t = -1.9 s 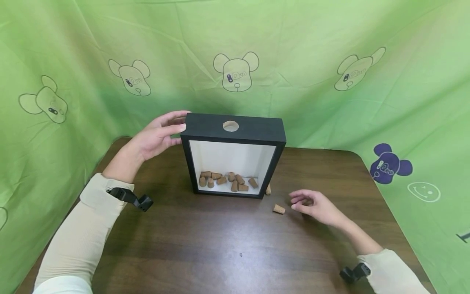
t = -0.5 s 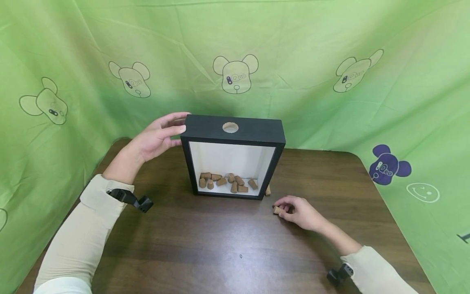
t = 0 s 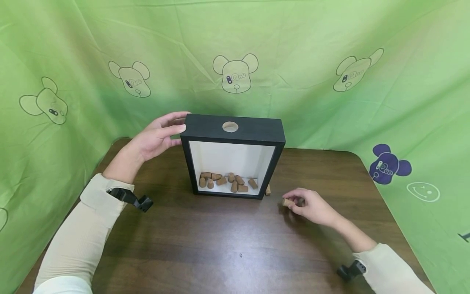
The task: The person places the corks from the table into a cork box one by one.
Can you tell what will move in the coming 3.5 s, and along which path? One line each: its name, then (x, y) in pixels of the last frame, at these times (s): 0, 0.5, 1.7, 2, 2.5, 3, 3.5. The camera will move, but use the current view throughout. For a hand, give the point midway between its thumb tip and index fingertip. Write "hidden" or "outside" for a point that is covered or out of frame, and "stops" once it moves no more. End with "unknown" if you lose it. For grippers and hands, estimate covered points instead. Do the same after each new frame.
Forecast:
brown cork: (288, 203) (300, 189) (308, 150) (300, 139) (268, 126) (243, 118) (232, 122)
right hand: (299, 202) (309, 189) (317, 150) (307, 139) (278, 123) (254, 115) (243, 120)

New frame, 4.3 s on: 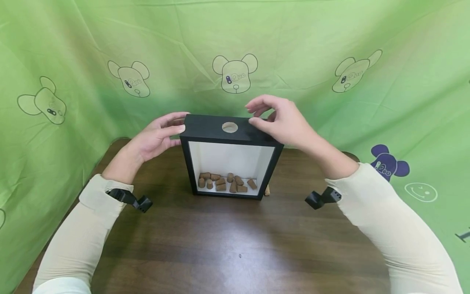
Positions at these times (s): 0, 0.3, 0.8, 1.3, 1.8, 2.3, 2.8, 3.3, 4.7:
brown cork: (267, 190) (267, 190) (267, 190) (267, 190) (267, 190) (267, 190) (267, 191) (267, 192) (309, 157)
right hand: (261, 115) (293, 108) (317, 128) (309, 159) (300, 177) (289, 184) (279, 187) (279, 190) (319, 157)

